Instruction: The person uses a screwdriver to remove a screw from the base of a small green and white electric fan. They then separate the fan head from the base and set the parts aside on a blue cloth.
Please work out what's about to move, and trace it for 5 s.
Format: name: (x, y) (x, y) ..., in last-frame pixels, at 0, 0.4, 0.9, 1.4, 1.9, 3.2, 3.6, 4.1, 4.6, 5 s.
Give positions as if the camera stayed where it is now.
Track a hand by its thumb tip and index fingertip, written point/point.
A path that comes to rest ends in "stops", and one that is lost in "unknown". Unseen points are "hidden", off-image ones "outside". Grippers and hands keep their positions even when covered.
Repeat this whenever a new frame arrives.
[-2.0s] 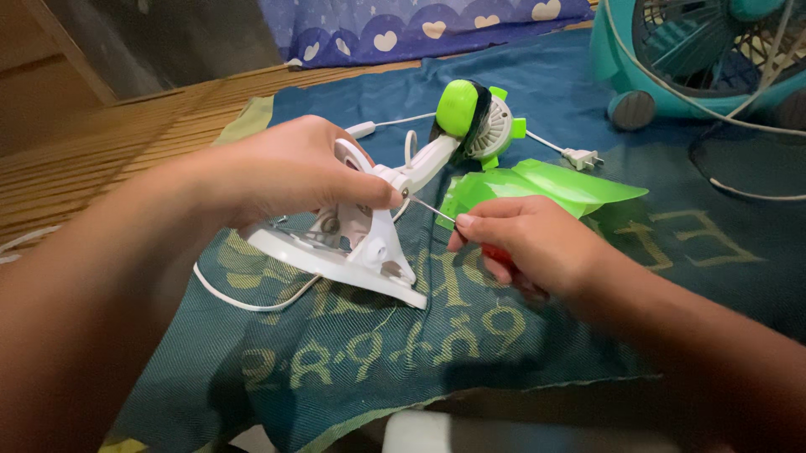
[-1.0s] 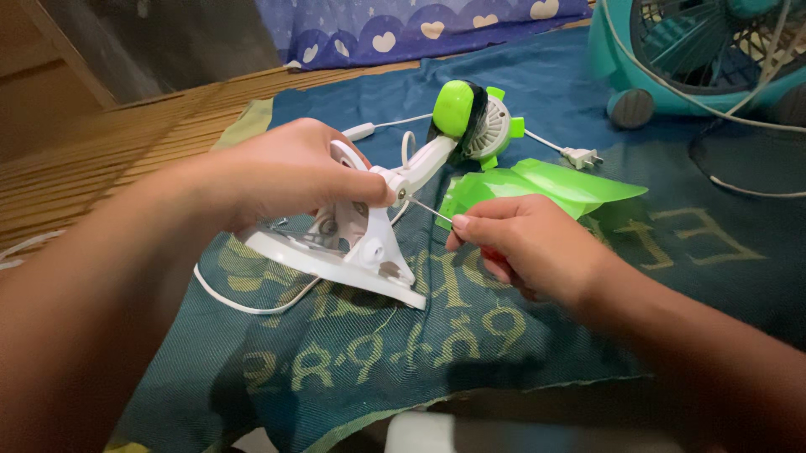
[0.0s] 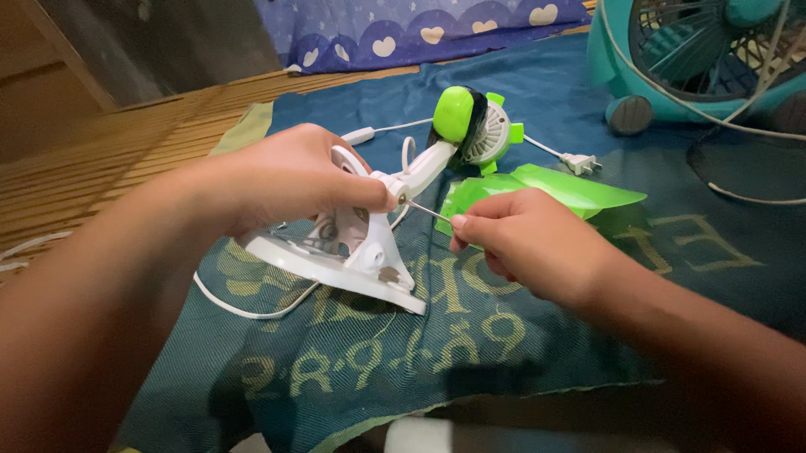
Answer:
white clip base: (358, 257) (358, 255) (331, 232) (329, 232) (331, 236) (337, 242) (343, 248) stops
green and white fan head with arm: (462, 132) (464, 133) (449, 128) (446, 130) (447, 132) (452, 130) stops
orange-handled screwdriver: (453, 224) (451, 216) (476, 245) (463, 238) (463, 240) (475, 254) (489, 245) (491, 239) (489, 251) (485, 253)
left hand: (390, 205)/(375, 212) (393, 206)/(374, 212) (363, 176)/(348, 192) (356, 171)/(347, 195) (360, 174)/(348, 196) (368, 187)/(357, 199) (374, 196)/(359, 206) (376, 203)/(356, 203) (376, 199)/(361, 208) (377, 200)/(363, 204)
right hand: (454, 222)/(450, 254) (451, 214)/(463, 252) (457, 231)/(461, 254) (440, 203)/(450, 254) (436, 207)/(449, 255) (444, 223)/(446, 253) (462, 229)/(468, 261) (468, 226)/(476, 247) (457, 229)/(470, 252) (442, 221)/(450, 259)

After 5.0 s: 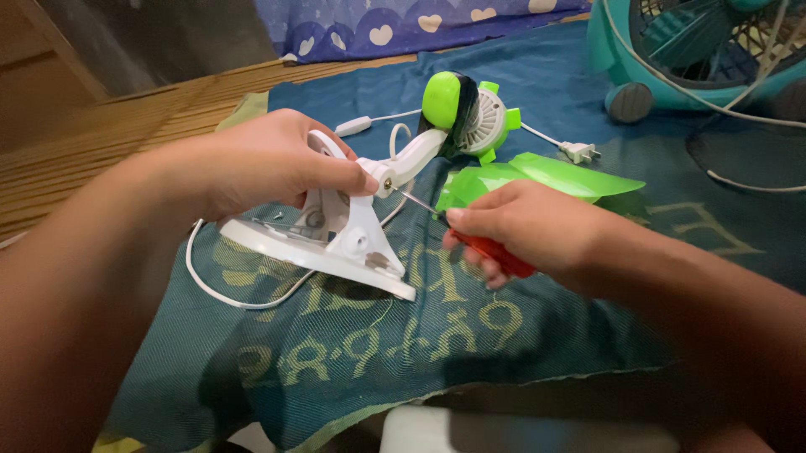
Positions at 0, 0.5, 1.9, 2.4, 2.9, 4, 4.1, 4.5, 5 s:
white clip base: (340, 239) (343, 245) (349, 248) (349, 250) (354, 248) stops
orange-handled screwdriver: (481, 243) (471, 221) (446, 214) (443, 217) (422, 175) (464, 213) (466, 224) (433, 226) (496, 279)
left hand: (371, 190)/(357, 195) (379, 197)/(355, 204) (382, 201)/(355, 214) (379, 203)/(352, 217) (388, 204)/(361, 215) (392, 200)/(366, 211) (388, 200)/(360, 212) (390, 200)/(359, 211) (382, 198)/(356, 213)
right hand: (438, 211)/(446, 249) (432, 197)/(424, 213) (420, 187)/(416, 206) (411, 190)/(418, 198) (396, 184)/(407, 202) (443, 224)/(463, 228) (465, 235)/(470, 237) (437, 243)/(452, 221) (416, 182)/(406, 203)

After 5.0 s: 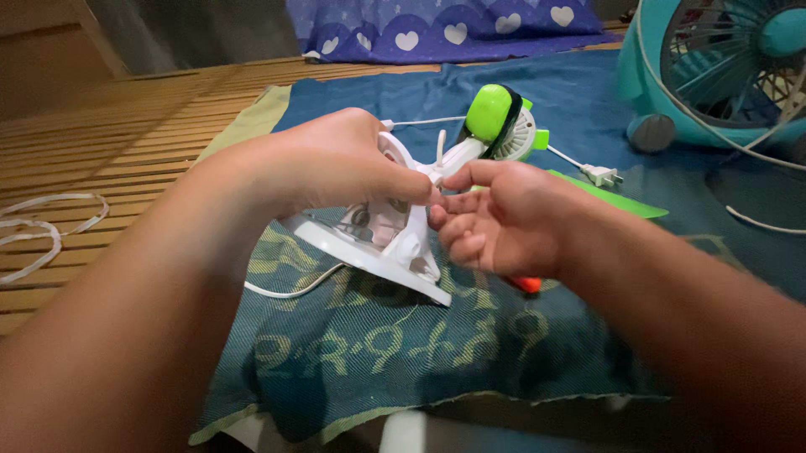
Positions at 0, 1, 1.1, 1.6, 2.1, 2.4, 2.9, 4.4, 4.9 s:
white clip base: (388, 239) (389, 242) (389, 240) (383, 242) (387, 240) (389, 242) (390, 242) (379, 242) (373, 249)
long metal screw: (441, 187) hidden hidden hidden hidden hidden (443, 196) hidden (475, 267)
left hand: (422, 196)/(391, 209) (431, 201)/(403, 210) (426, 201)/(394, 207) (423, 200)/(387, 211) (422, 199)/(392, 208) (426, 204)/(395, 206) (426, 203)/(390, 211) (429, 204)/(400, 211) (420, 203)/(394, 136)
right hand: (448, 185)/(437, 204) (455, 185)/(448, 192) (463, 186)/(451, 204) (445, 193)/(435, 199) (442, 188)/(439, 200) (438, 194)/(443, 207) (448, 190)/(446, 204) (462, 238)/(475, 226) (440, 126)/(406, 155)

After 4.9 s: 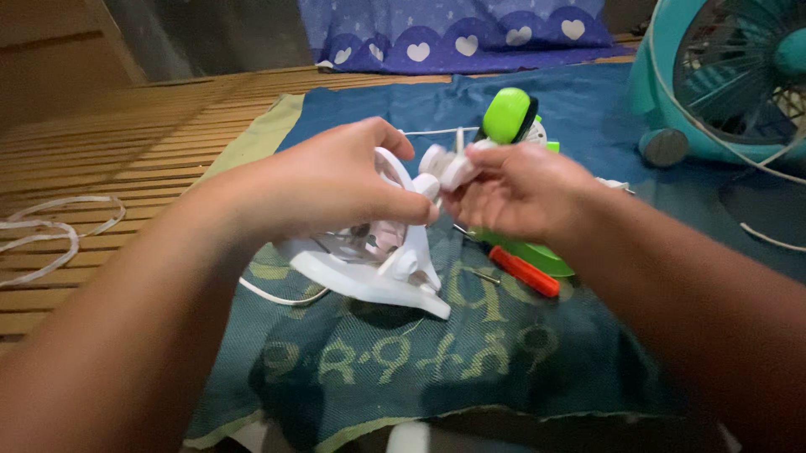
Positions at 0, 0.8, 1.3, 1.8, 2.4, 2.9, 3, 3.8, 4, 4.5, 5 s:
white clip base: (382, 259) (302, 122) (310, 169) (342, 201) (363, 232) (318, 221) (307, 218) stops
green and white fan head with arm: (499, 135) (530, 134) (532, 139) (535, 138) (496, 130) (484, 117) (492, 112) (490, 87) (477, 73) (467, 76) (474, 73)
left hand: (428, 215)/(403, 149) (217, 77)/(187, 48) (212, 125)/(274, 141) (327, 152)/(285, 117) (381, 203)/(324, 163) (408, 118)/(383, 100) (436, 107)/(418, 82) (530, 103)/(432, 41) (507, 86)/(424, 55) (474, 108)/(426, 88) (534, 112)/(423, 62)
right hand: (447, 139)/(414, 167) (558, 143)/(518, 156) (561, 148)/(515, 168) (553, 146)/(512, 169) (537, 94)/(497, 125) (516, 60)/(484, 100) (506, 70)/(482, 87) (525, 86)/(482, 108) (508, 81)/(486, 114) (476, 90)/(436, 95) (531, 47)/(492, 56)

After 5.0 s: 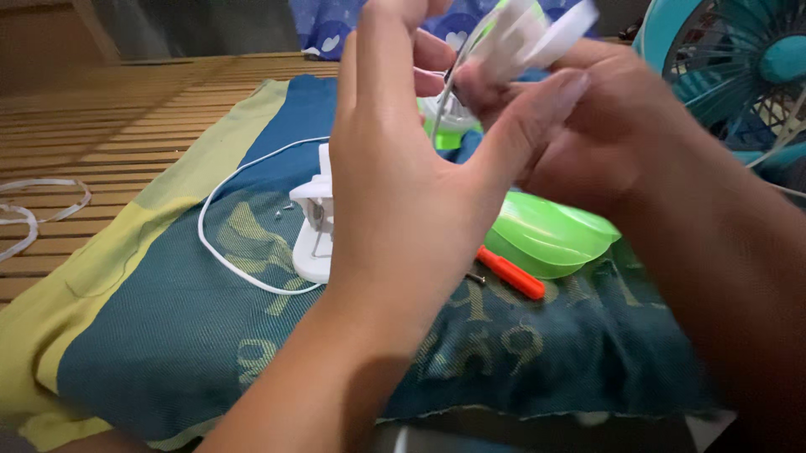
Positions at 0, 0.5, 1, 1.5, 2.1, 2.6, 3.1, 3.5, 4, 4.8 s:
green and white fan head with arm: (485, 69) (492, 98) (482, 114) (484, 120) (486, 126) (485, 125) (484, 123) (483, 122) (481, 128) (483, 68)
left hand: (561, 101)/(451, 41) outside/(477, 7) (501, 7)/(471, 62) (501, 14)/(475, 67) (499, 27)/(490, 42) (496, 17)/(486, 37) (487, 26)/(483, 49) (492, 23)/(487, 43) (494, 41)/(483, 48) (483, 78)/(408, 37)
right hand: (545, 47)/(503, 54) (534, 45)/(487, 46) (531, 69)/(484, 83) (524, 85)/(479, 101) (514, 90)/(478, 103) (520, 97)/(485, 95) (505, 94)/(474, 106) (516, 94)/(477, 109) (512, 108)/(486, 111) (480, 81)/(472, 120)

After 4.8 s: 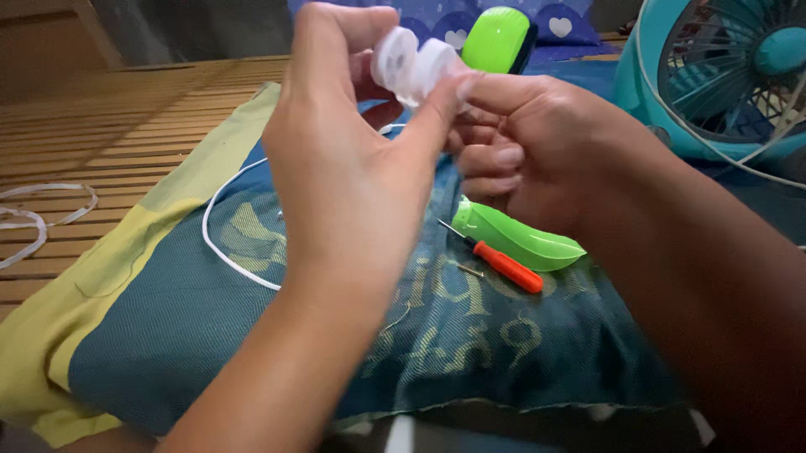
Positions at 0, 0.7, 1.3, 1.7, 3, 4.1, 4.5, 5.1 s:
green and white fan head with arm: (466, 60) (474, 51) (487, 39) (473, 40) (452, 83) (471, 67) (471, 55) (456, 66)
left hand: (463, 71)/(385, 32) (426, 125)/(356, 111) (458, 110)/(405, 75) (514, 190)/(478, 154) outside/(415, 33) (333, 15)/(342, 20) outside/(335, 8) outside
right hand: (466, 74)/(459, 113) (442, 65)/(411, 79) (486, 114)/(472, 112) (487, 126)/(493, 98) (527, 142)/(520, 148) (602, 126)/(497, 160) (603, 142)/(499, 166) (569, 126)/(507, 167)

